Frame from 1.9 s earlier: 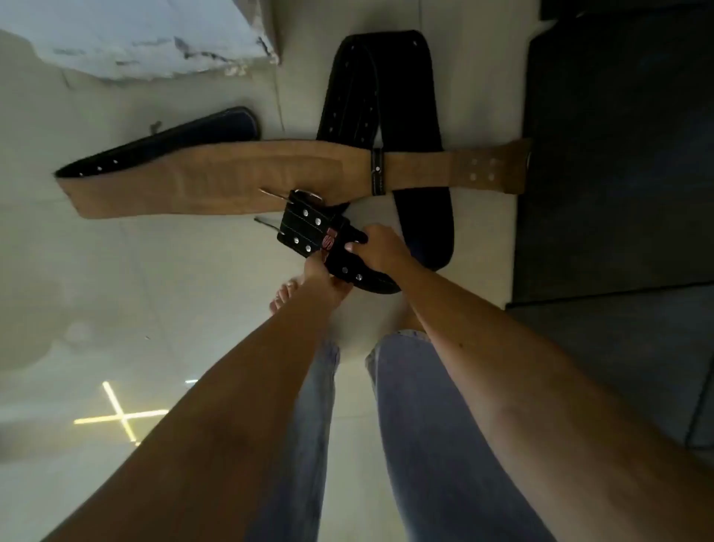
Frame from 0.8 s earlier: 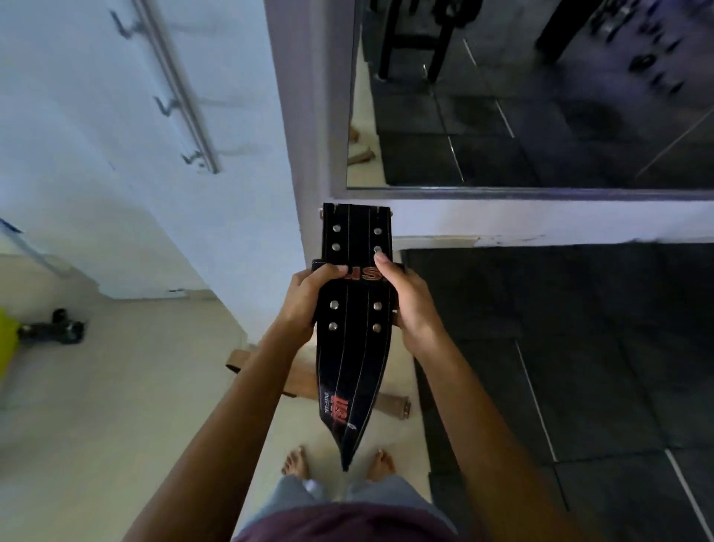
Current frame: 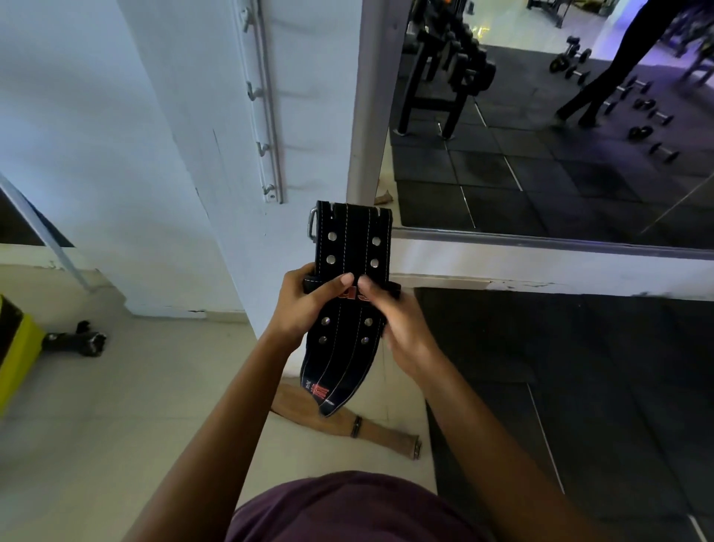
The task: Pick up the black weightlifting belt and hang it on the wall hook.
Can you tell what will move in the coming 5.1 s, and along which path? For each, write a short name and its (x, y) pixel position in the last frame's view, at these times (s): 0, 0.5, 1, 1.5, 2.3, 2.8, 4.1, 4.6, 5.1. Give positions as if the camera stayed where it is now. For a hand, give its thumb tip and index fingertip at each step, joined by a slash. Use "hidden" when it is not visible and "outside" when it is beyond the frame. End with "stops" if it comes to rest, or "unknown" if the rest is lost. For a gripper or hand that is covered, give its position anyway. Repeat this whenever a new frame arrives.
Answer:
black USI weightlifting belt: (346, 335) (348, 346) (356, 366) (365, 342) (380, 369) (377, 360) (331, 316) (227, 9) outside
left hand: (349, 276)/(350, 274) (358, 281)/(361, 276) (360, 281)/(360, 277) (368, 280)/(369, 275) (371, 309)/(372, 304) (374, 351)/(377, 334) (315, 161)/(325, 191) outside unknown
right hand: (356, 289)/(352, 284) (380, 229)/(375, 239) (353, 347)/(351, 328) (380, 297)/(374, 284) (391, 310)/(388, 293) (387, 323)/(387, 304) (353, 189)/(354, 195) outside unknown

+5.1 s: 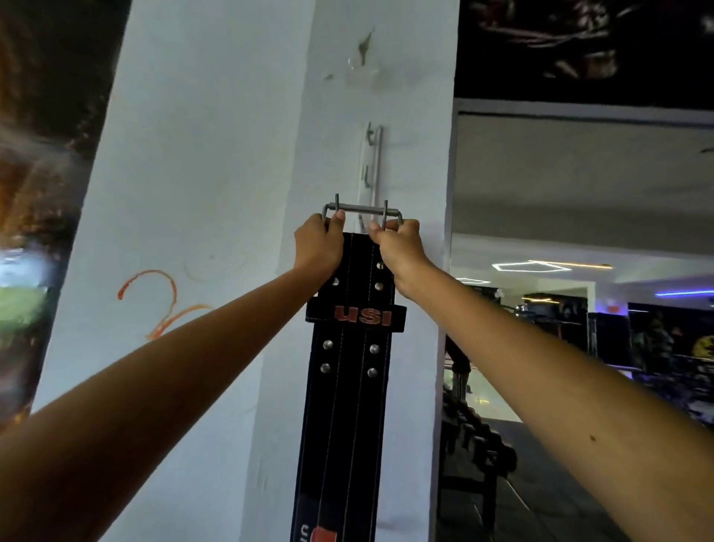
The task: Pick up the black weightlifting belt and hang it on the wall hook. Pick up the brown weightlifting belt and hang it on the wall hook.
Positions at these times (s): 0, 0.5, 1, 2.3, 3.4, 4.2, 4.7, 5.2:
black USI weightlifting belt: (346, 402) (350, 423) outside stops
left hand: (337, 207)/(336, 230) (337, 235)/(329, 254) (456, 486)/(447, 461) unknown
right hand: (373, 218)/(386, 224) (371, 237)/(396, 226) (454, 429)/(455, 416) unknown

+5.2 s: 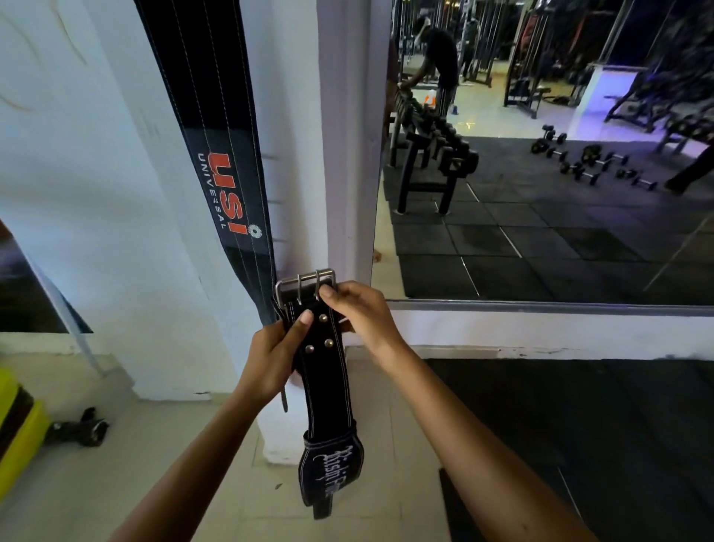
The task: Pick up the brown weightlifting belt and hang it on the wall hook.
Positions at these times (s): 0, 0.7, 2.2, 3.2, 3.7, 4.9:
brown-lined Rishi Fitness weightlifting belt: (331, 441) (315, 457) (337, 455) (329, 456) (277, 332) outside
left hand: (308, 313)/(308, 347) (312, 313)/(304, 345) (336, 427)/(340, 414) (312, 335)/(313, 332) (228, 155)/(235, 156) outside
right hand: (320, 290)/(323, 300) (330, 299)/(330, 310) (342, 320)/(338, 318) (329, 335)/(329, 328) (260, 161)/(261, 152) outside

